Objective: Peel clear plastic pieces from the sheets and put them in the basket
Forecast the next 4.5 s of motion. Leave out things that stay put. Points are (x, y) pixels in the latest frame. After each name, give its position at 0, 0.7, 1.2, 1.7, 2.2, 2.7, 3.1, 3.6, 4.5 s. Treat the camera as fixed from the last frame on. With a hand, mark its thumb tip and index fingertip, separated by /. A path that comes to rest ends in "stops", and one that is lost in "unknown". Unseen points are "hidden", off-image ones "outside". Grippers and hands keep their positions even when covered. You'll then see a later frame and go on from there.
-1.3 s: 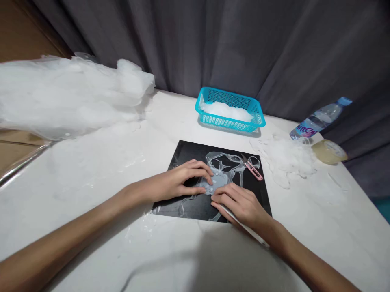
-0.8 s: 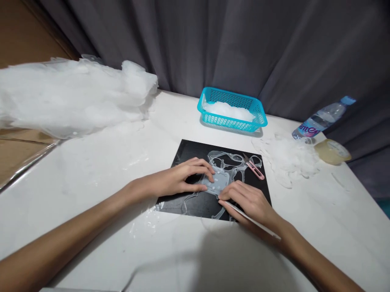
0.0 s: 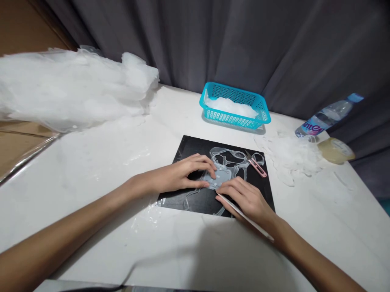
rounded clear plastic piece: (218, 177) (218, 176) (220, 178) (219, 176) (218, 177) (217, 176) (217, 176) (217, 177) (219, 167)
flat white tweezers: (245, 217) (246, 214) (253, 218) (245, 218) (248, 228) (249, 219) (246, 217) (246, 224) (239, 214)
left hand: (209, 187)/(217, 182) (210, 186)/(218, 182) (209, 186)/(218, 183) (210, 185)/(218, 183) (210, 186)/(217, 184) (206, 185)/(196, 181) (206, 185)/(196, 181) (206, 185)/(196, 181) (222, 178)/(219, 187)
right hand: (219, 197)/(217, 196) (219, 197)/(216, 195) (224, 194)/(222, 201) (218, 194)/(217, 196) (224, 197)/(223, 202) (220, 196)/(219, 197) (217, 194)/(216, 194) (219, 194)/(219, 194) (222, 185)/(220, 175)

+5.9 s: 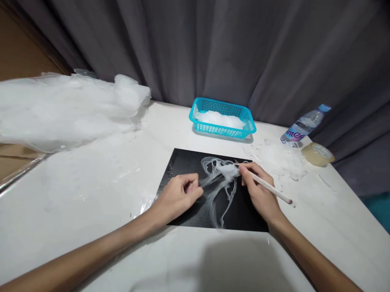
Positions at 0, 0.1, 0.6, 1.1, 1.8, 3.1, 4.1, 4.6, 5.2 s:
rounded clear plastic piece: (228, 171) (233, 166) (214, 177) (218, 182) (209, 182) (213, 192) (212, 188) (209, 191) (208, 194)
stringy clear plastic sheet scrap: (219, 187) (218, 183) (217, 184) (218, 183) (223, 173) stops
flat white tweezers: (266, 185) (273, 179) (257, 204) (260, 195) (248, 220) (230, 222) (230, 227) (237, 202) (238, 212)
left hand: (198, 191)/(187, 194) (201, 191)/(190, 195) (210, 180)/(203, 171) (200, 176)/(190, 184) (208, 192)/(214, 181) (205, 199)/(209, 202) (208, 200)/(215, 200) (201, 195)/(203, 199) (213, 184)/(204, 187)
right hand: (243, 166)/(239, 169) (248, 163)/(243, 168) (226, 190)/(220, 191) (232, 180)/(228, 185) (218, 207)/(208, 197) (221, 198)/(221, 203) (225, 194)/(223, 199) (233, 181)/(233, 186) (228, 188)/(237, 198)

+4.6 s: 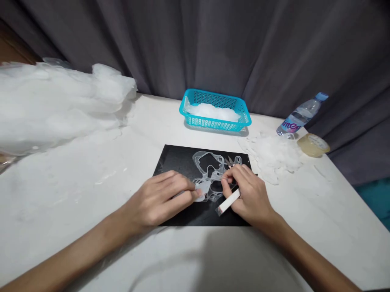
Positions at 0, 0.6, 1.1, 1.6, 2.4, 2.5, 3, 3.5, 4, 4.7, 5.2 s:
rounded clear plastic piece: (200, 190) (199, 194) (194, 200) (194, 202) (196, 202) (197, 203) (174, 198) (188, 205) (185, 202) (187, 197) (190, 195)
stringy clear plastic sheet scrap: (213, 171) (214, 171) (209, 175) (210, 176) (210, 174) (210, 175) (214, 179) (214, 180) (214, 179) (238, 171) (277, 162)
flat white tweezers: (231, 200) (232, 210) (232, 212) (227, 214) (228, 207) (231, 206) (243, 188) (233, 205) (228, 203) (264, 183) (321, 172)
left hand: (192, 195)/(194, 199) (204, 183)/(196, 185) (210, 197)/(206, 195) (211, 194)/(203, 197) (211, 191)/(205, 195) (209, 192)/(207, 196) (195, 189)/(186, 195) (200, 195)/(197, 200) (200, 187)/(194, 193) (195, 175)/(194, 185) (197, 197)/(196, 184)
right hand: (226, 177)/(227, 183) (221, 185)/(231, 196) (217, 192)/(207, 185) (213, 195)/(212, 200) (208, 196)/(212, 200) (209, 196)/(213, 202) (225, 180)/(229, 189) (223, 189)/(215, 180) (220, 191)/(216, 186) (249, 164)/(247, 167) (304, 145)/(299, 147)

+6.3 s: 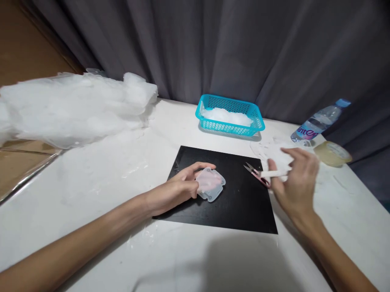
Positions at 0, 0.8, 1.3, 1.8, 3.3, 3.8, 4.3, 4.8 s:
rounded clear plastic piece: (210, 184) (212, 183) (215, 184) (216, 189) (217, 187) (212, 186) (215, 184) (218, 191)
flat white tweezers: (275, 174) (241, 200) (243, 199) (247, 200) (264, 177) (258, 179) (242, 215) (243, 212)
pink thread snips: (257, 174) (257, 174) (257, 174) (257, 174) (254, 164) (243, 151) (239, 145) (239, 145)
left hand: (200, 195)/(216, 168) (212, 181)/(218, 169) (217, 180)/(223, 172) (219, 179)/(222, 176) (220, 183)/(221, 181) (218, 180)/(216, 179) (222, 185)/(213, 182) (225, 195)/(223, 194)
right hand: (271, 163)/(281, 146) (227, 185)/(225, 189) (230, 183)/(228, 186) (235, 183)/(231, 188) (257, 165)/(262, 163) (255, 165)/(256, 153) (229, 192)/(230, 192) (234, 190)/(230, 188)

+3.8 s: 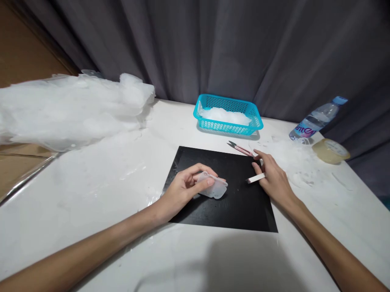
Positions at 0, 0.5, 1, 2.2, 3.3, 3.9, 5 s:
rounded clear plastic piece: (211, 186) (214, 184) (218, 191) (217, 193) (217, 193) (223, 194) (222, 191)
flat white tweezers: (258, 178) (242, 215) (243, 212) (251, 218) (242, 210) (243, 207) (240, 209)
pink thread snips: (242, 150) (236, 143) stops
left hand: (217, 180)/(215, 179) (221, 185)/(212, 182) (224, 195)/(223, 194) (219, 197)/(227, 192) (218, 192)/(219, 193) (221, 197)/(224, 197) (218, 188)/(221, 190)
right hand: (255, 164)/(255, 152) (229, 192)/(229, 192) (233, 189)/(229, 188) (237, 193)/(235, 184) (231, 196)/(231, 195) (233, 195)/(232, 192) (231, 196)/(232, 192)

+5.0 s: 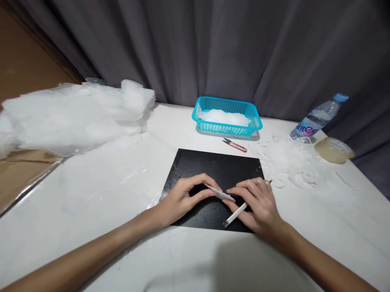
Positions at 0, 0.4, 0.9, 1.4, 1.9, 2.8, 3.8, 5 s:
flat white tweezers: (239, 211) (243, 215) (244, 220) (243, 220) (248, 228) (247, 203) (243, 201) (248, 209)
clear plastic sheet with precut pieces: hidden hidden hidden hidden hidden hidden (87, 138) (206, 195)
left hand: (216, 190)/(220, 191) (209, 191)/(216, 192) (217, 200)/(222, 193) (214, 198)/(221, 198) (220, 196)/(221, 198) (200, 119)/(198, 108) (123, 161)/(120, 164) (208, 182)/(201, 161)
right hand: (230, 197)/(230, 193) (235, 195)/(228, 194) (234, 197)/(229, 197) (233, 199)/(229, 198) (233, 202)/(231, 203) (242, 178)/(235, 175) (236, 181)/(232, 182) (231, 197)/(230, 199)

